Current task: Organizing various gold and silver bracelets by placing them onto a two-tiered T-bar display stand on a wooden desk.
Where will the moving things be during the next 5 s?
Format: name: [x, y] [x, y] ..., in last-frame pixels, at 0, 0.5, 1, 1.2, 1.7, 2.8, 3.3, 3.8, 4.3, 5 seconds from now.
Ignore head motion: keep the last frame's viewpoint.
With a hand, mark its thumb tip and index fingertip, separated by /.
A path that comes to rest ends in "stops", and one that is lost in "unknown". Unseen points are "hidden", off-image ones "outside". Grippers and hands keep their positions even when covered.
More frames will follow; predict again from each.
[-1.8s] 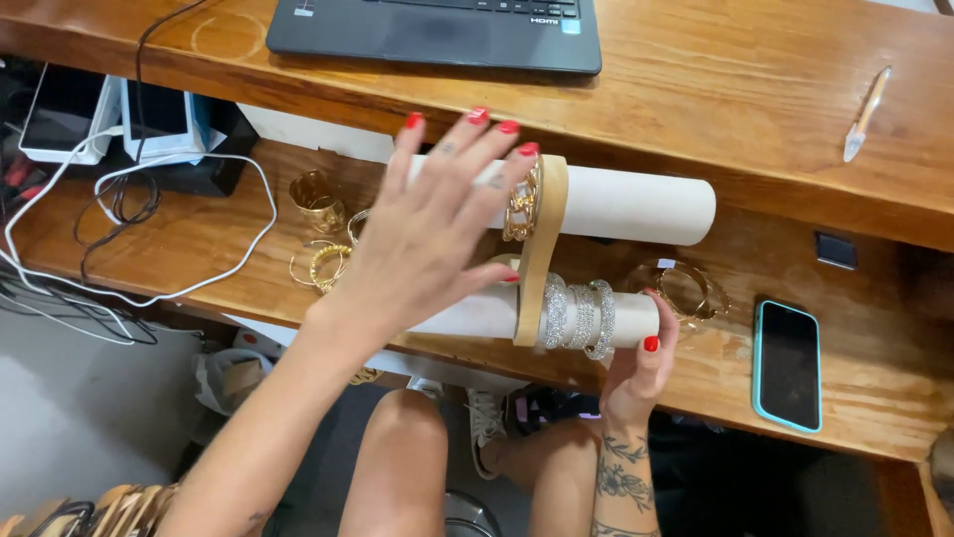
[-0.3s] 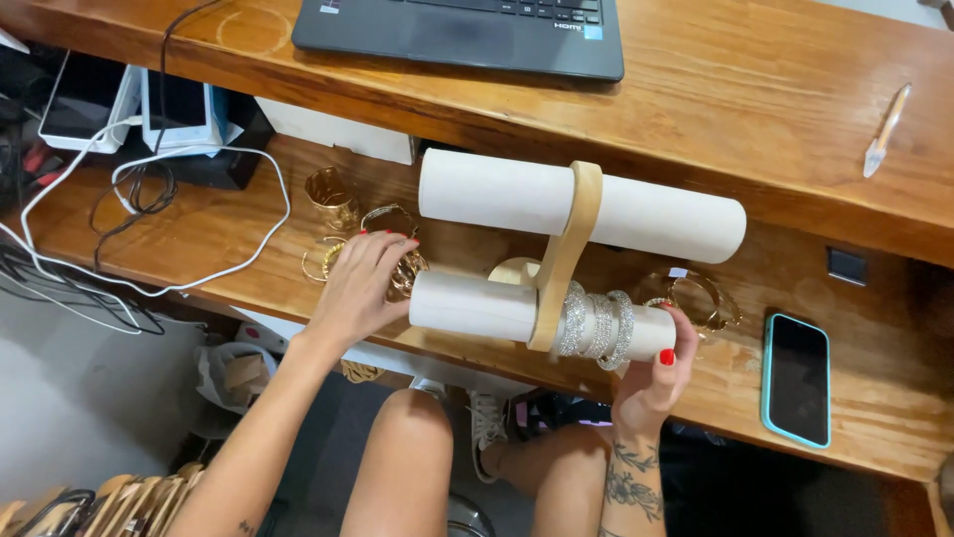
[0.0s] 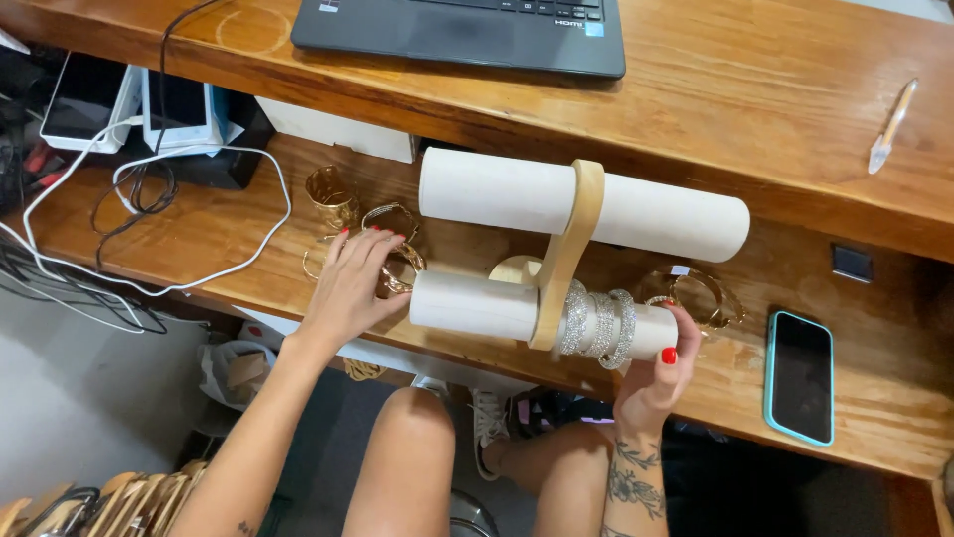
left hand: [409, 299]/[402, 240] [416, 305]/[409, 243] [383, 293]/[413, 254] [381, 303]/[421, 260] [425, 311]/[439, 265] [410, 306]/[429, 265] [416, 306]/[432, 264] stops
right hand: [671, 349]/[673, 305] [673, 350]/[669, 306] [694, 338]/[689, 340] [665, 345]/[668, 336] [673, 337]/[666, 327] [701, 367]/[679, 361] [691, 354]/[692, 300] [687, 356]/[678, 301] [679, 356]/[680, 295] [697, 356]/[681, 299]

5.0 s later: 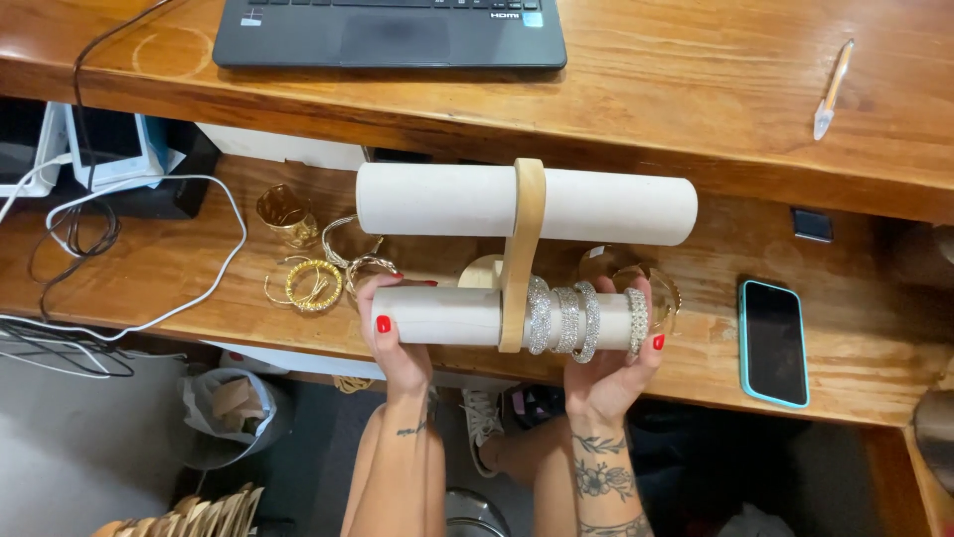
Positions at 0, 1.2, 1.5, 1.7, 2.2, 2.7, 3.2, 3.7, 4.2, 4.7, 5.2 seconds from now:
rhinestone stretch bracelet: [637, 321] [636, 316] [632, 314] [634, 313] [636, 315] [621, 315] [604, 314] [611, 317] stops
smooth gold bangle: [611, 267] [611, 267] [611, 267] [611, 267] [611, 267] [611, 267] [611, 267] [611, 267] [611, 267] [643, 267] [724, 243]
right hand: [659, 338]/[641, 280] [649, 335]/[651, 291] [627, 336]/[649, 305] [617, 345]/[651, 298] [607, 345]/[666, 312] [601, 359]/[657, 304] [593, 360]/[627, 302] [635, 329]/[643, 304] [621, 312]/[637, 282] [634, 316]/[635, 300] [718, 292]/[722, 289]

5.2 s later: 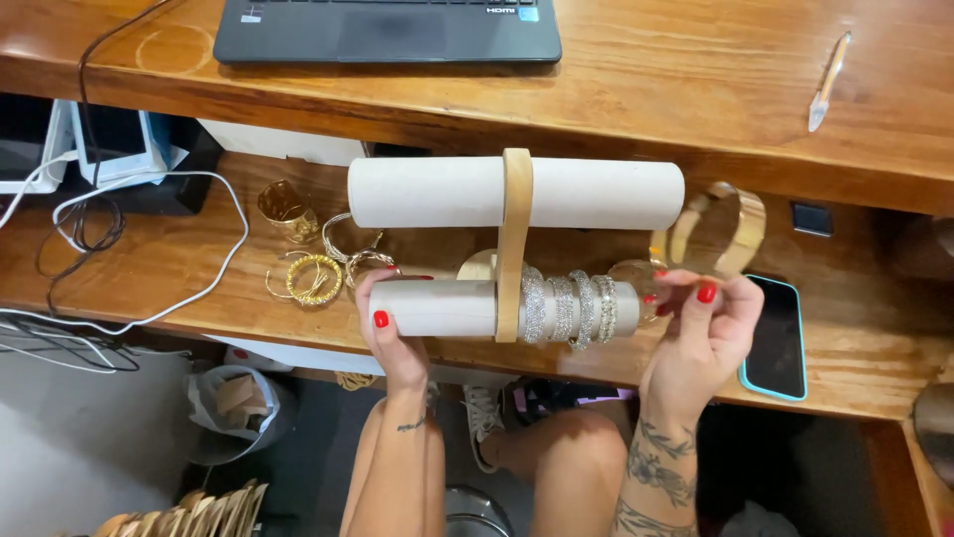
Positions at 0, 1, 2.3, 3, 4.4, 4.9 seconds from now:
smooth gold bangle: [715, 233] [586, 203] stops
textured gold bangle: [638, 279] [646, 285] [647, 202] [653, 207] stops
gold beaded bracelet: [313, 279] [313, 279] [313, 279] [313, 279] [291, 269] [373, 301]
left hand: [374, 312]/[386, 272] [378, 314]/[387, 272] [380, 314]/[391, 273] [385, 315]/[396, 271] [295, 287]/[286, 289] [374, 327]/[366, 339]
right hand: [712, 283]/[716, 280] [614, 331]/[636, 294] [667, 240]/[662, 234] [649, 309]/[630, 273] [653, 311]/[617, 270] [653, 307]/[621, 268]

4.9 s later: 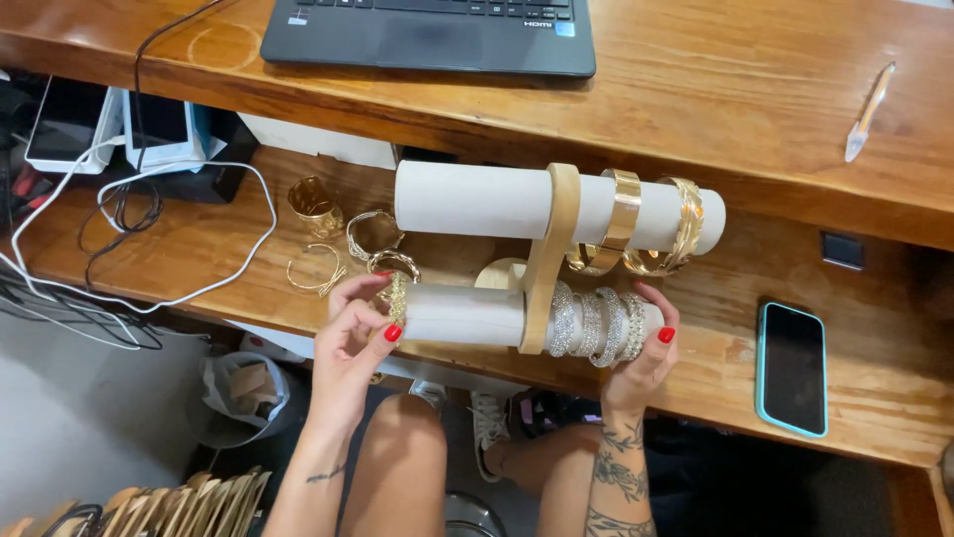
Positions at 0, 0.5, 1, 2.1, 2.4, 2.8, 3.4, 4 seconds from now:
gold beaded bracelet: [398, 300] [408, 305] [474, 306] [499, 314] stops
thin gold knot cuff: [316, 268] [316, 268] [316, 268] [316, 268] [319, 268] [327, 283] [407, 314] [449, 318]
left hand: [397, 325]/[389, 338] [403, 319]/[382, 266] [476, 327]/[451, 269] [392, 313]/[395, 286] [321, 299]/[313, 285] [333, 304]/[328, 294] [405, 347]/[394, 325] [446, 349]/[436, 337]

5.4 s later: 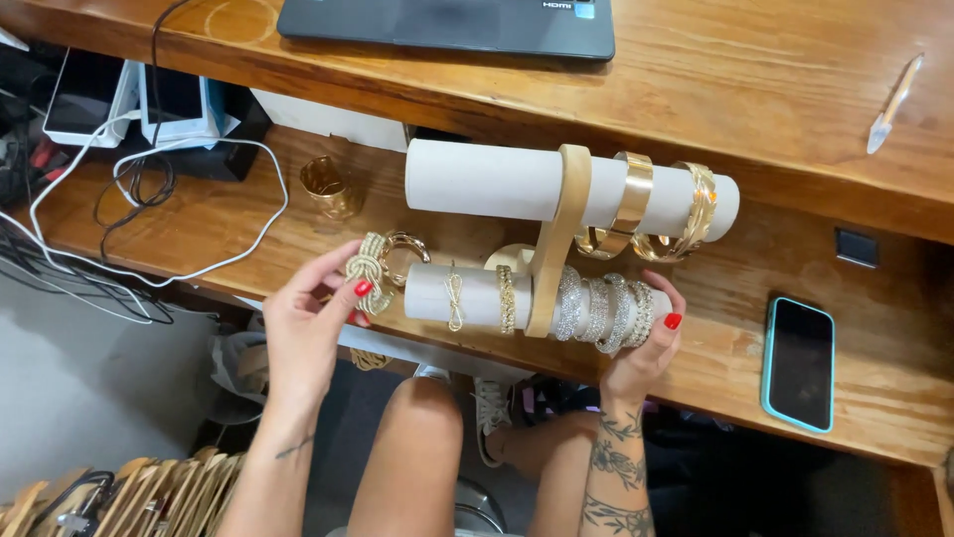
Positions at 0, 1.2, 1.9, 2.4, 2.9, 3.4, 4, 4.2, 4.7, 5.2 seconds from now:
gold chain-link bracelet: [402, 257] [402, 257] [386, 237] [388, 157] [411, 160] [413, 168] [463, 185] [509, 191] [507, 180] [507, 180]
rope knot bracelet: [368, 273] [438, 301] [435, 294] stops
wide embossed gold cuff: [328, 186] [328, 186] [328, 186] [328, 186] [328, 186] [328, 186] [328, 186] [328, 186] [328, 186] [345, 200]
left hand: [365, 280]/[354, 244] [439, 331]/[451, 273] [389, 251]/[385, 248] [424, 173]/[393, 140] [444, 182]/[402, 134] [459, 228]/[405, 130] [426, 202]/[479, 132] [466, 182]/[525, 136] [324, 180]/[324, 158] [331, 201]/[318, 204]

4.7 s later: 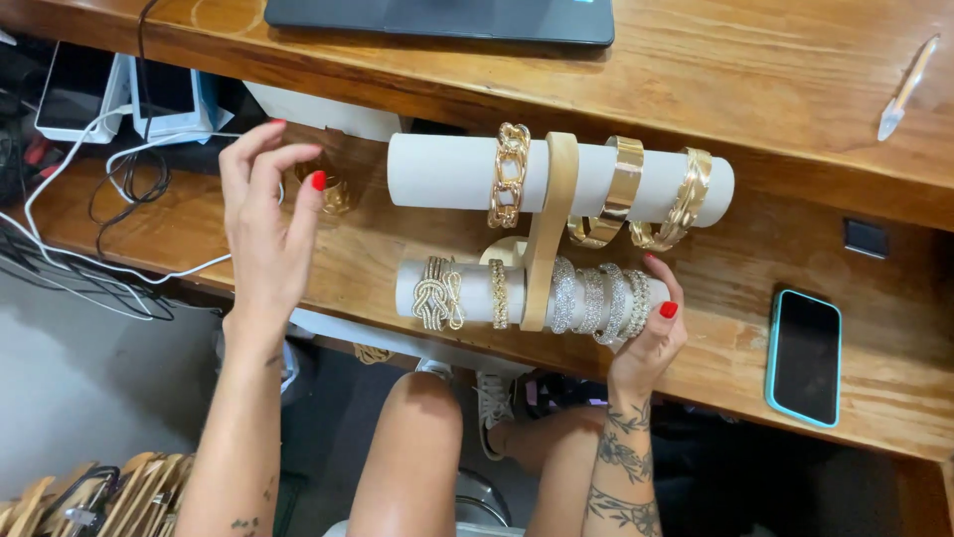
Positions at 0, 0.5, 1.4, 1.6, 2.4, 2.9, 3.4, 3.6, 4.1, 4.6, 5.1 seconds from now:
wide embossed gold cuff: [328, 186] [339, 194] [443, 171] stops
left hand: [315, 174]/[315, 151] [326, 195]/[313, 198] [416, 170]/[362, 122] [337, 181]/[339, 150] [389, 271]/[417, 254] [397, 278]/[416, 244] stops
right hand: [680, 305]/[656, 259] [671, 303]/[648, 258] [673, 301]/[647, 263] [674, 302]/[648, 261] [640, 316]/[649, 263] [634, 317]/[680, 268] [627, 317]/[662, 276] [632, 313]/[662, 276] [653, 317]/[661, 281] [647, 313]/[652, 270] [647, 314]/[657, 276]

